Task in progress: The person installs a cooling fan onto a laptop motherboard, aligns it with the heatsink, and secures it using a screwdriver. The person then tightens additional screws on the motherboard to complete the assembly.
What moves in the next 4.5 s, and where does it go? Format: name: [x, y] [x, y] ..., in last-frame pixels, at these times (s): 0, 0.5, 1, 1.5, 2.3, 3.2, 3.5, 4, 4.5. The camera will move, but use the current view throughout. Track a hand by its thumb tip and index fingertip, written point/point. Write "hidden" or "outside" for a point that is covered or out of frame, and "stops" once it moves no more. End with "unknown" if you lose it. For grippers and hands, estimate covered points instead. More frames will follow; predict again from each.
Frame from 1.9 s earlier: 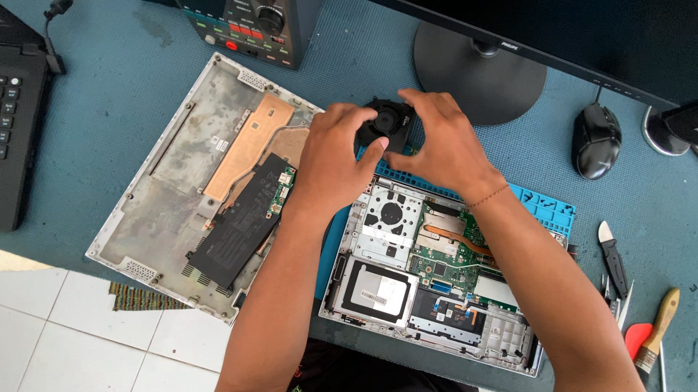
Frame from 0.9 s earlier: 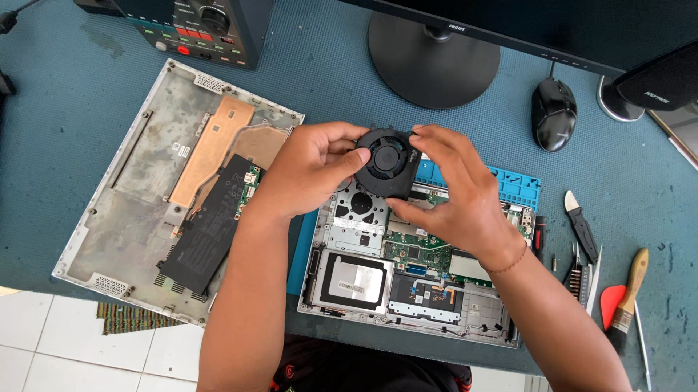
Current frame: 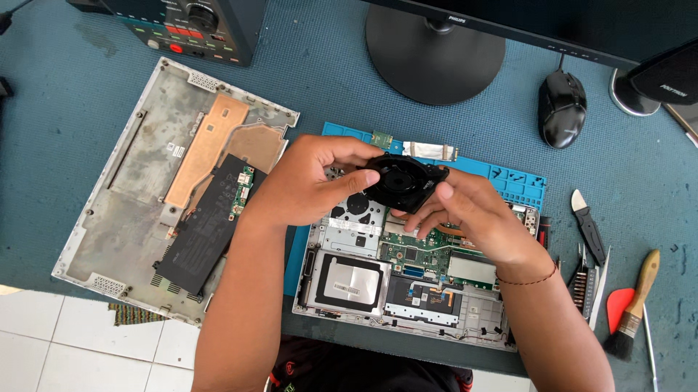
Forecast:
black cooling fan: [404, 182] [397, 175] [402, 174] [380, 175] [178, 287] [157, 285] [174, 283] [220, 266] [213, 260]
small green port circuit board: [242, 192] [242, 192] [242, 192] [242, 192] [242, 192] [242, 195] [294, 197] [333, 219] [314, 221]
left hand: [376, 174]/[390, 157] [374, 165]/[386, 141] [367, 147]/[385, 134] [367, 171]/[381, 138] [188, 288]/[177, 268] [176, 294]/[160, 275] [191, 288]/[176, 271] [238, 270]/[224, 250] [232, 260]/[217, 239]
right hand: [446, 185]/[404, 191] [435, 183]/[414, 164] [433, 188]/[426, 162] [388, 212]/[420, 138] [277, 214]/[275, 171] [238, 220]/[243, 167] [293, 221]/[293, 165] [331, 246]/[334, 194] [310, 238]/[312, 195]

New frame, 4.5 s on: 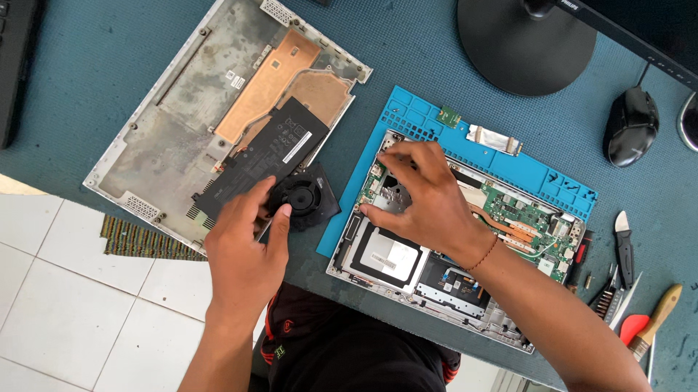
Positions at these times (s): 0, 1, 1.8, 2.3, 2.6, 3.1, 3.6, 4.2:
black cooling fan: [303, 199] [303, 180] stops
left hand: [283, 207]/[272, 183] [365, 199]/[369, 177] [362, 185]/[365, 180] [363, 190]/[367, 185] [362, 186]/[367, 179] [359, 203]/[369, 184] [357, 198]/[367, 193] [357, 198]/[370, 190]
right hand: [363, 203]/[377, 158] [363, 213]/[376, 162] [377, 191]/[381, 185] stops

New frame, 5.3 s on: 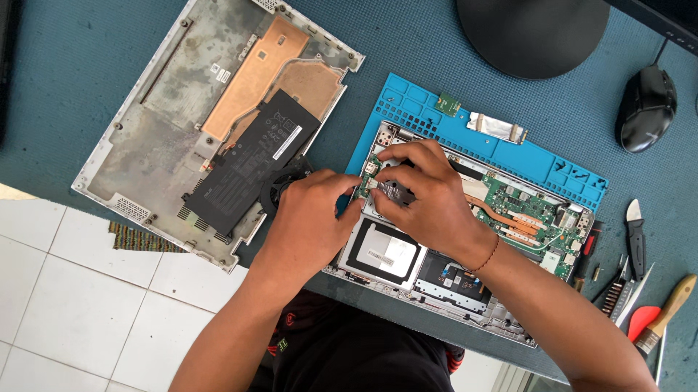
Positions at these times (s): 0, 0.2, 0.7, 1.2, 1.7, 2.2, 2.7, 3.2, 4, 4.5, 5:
black cooling fan: [284, 183] [284, 183] [284, 183] [284, 183] [284, 183] [284, 183] [284, 183] [296, 198] [420, 230] [450, 211] [486, 251]
small green port circuit board: [368, 177] [368, 178] [368, 177] [367, 179] [368, 178] [368, 180] [380, 187] stops
left hand: [359, 194]/[359, 176] [359, 198]/[358, 179] [361, 196]/[361, 187] [356, 202]/[355, 186] [362, 219]/[361, 194] [368, 224]/[363, 194] [282, 194]/[237, 138] [299, 222]/[275, 172] [390, 254]/[387, 253] [383, 202]/[406, 168] [422, 232]/[431, 209]
right hand: [372, 186]/[377, 182] [373, 186]/[378, 182] [373, 186]/[379, 182] [371, 187]/[377, 182] [372, 190]/[375, 180] [375, 191]/[375, 181] [407, 166]/[414, 153] [391, 177]/[392, 161] [432, 202]/[409, 173] [484, 198]/[471, 182] [490, 240]/[473, 218]

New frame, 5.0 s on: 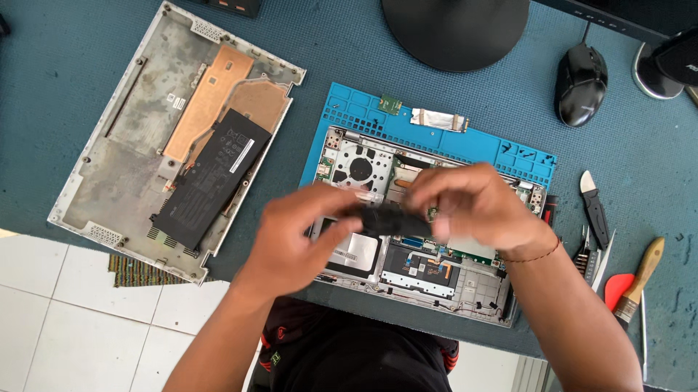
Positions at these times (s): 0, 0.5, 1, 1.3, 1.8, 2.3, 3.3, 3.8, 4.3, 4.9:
black cooling fan: [388, 220] [391, 176] [371, 171] [369, 173] [367, 170] [366, 169] [360, 167] [358, 165] [353, 170] [357, 172]
left hand: [356, 217]/[361, 195] [320, 185]/[331, 138] [354, 207]/[362, 138] [359, 208]/[363, 143] [345, 207]/[350, 147] [341, 206]/[345, 147] [348, 206]/[343, 147] [341, 200]/[342, 149] [341, 199]/[338, 154] [343, 199]/[343, 159]
right hand: [420, 217]/[405, 200] [378, 221]/[394, 141] [351, 213]/[372, 141] [354, 216]/[374, 142] [364, 216]/[379, 141] [364, 215]/[378, 141] [355, 207]/[373, 145] [356, 205]/[368, 145] [349, 210]/[362, 154] [373, 221]/[376, 150]

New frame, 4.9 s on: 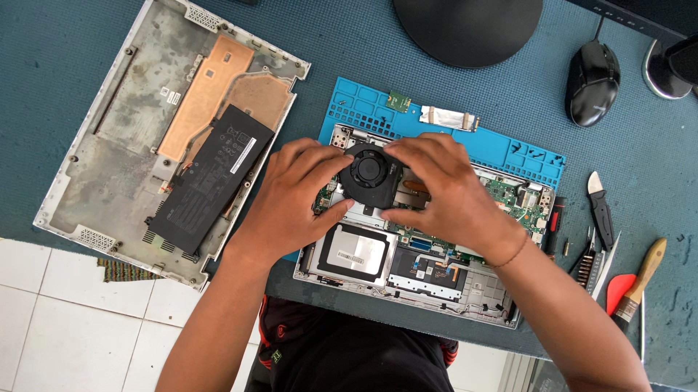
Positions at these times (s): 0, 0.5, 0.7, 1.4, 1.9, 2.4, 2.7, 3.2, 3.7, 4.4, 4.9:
black and red screwdriver: [554, 228] [554, 228] [554, 228] [554, 228] [554, 228] [554, 228] [554, 228] [554, 228] [554, 228] [543, 224] [583, 238]
left hand: [352, 202]/[352, 161] [353, 203]/[349, 159] [353, 202]/[349, 160] [352, 202]/[349, 159] [350, 197]/[339, 149] [358, 203]/[349, 164] [364, 216]/[360, 179] [391, 241]/[381, 192] [428, 247]/[412, 200] [553, 302]/[557, 259] [499, 268]/[500, 223]
right hand: [381, 224]/[387, 151] [385, 215]/[388, 144] [385, 215]/[388, 144] [387, 218]/[393, 140] [377, 214]/[384, 141] [375, 213]/[384, 142] [378, 217]/[388, 154] [428, 226]/[446, 169] [531, 215]/[556, 182] [554, 229]/[557, 226] [594, 229]/[609, 249]

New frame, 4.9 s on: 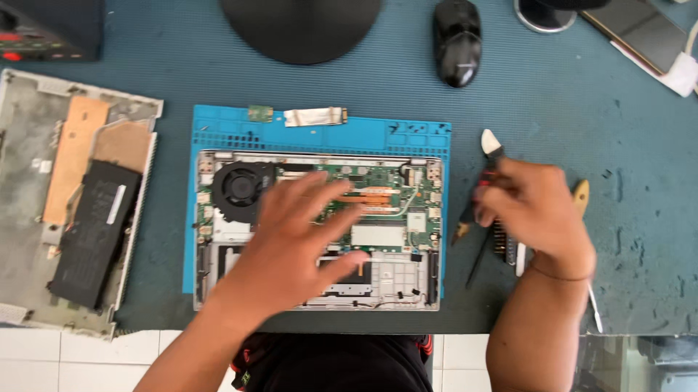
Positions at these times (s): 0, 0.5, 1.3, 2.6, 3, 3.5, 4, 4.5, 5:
black and red screwdriver: [476, 203] [452, 154] [472, 124] [302, 124] [284, 111] [288, 107] [338, 129] [342, 137] [329, 141]
left hand: [363, 259]/[359, 213] [151, 106]/[170, 96] [166, 112]/[176, 101] [205, 147]/[209, 129] [195, 147]/[201, 129] [184, 144]/[189, 123] [198, 184]/[201, 156] [123, 115]/[163, 117] [130, 112]/[142, 108]
right hand: [482, 191]/[498, 208] [457, 145]/[441, 139] [460, 136]/[469, 113] [283, 135]/[293, 114] [267, 121]/[277, 106] [268, 119]/[282, 93] [333, 123]/[341, 123] [334, 129]/[346, 127] [318, 136]/[334, 136]

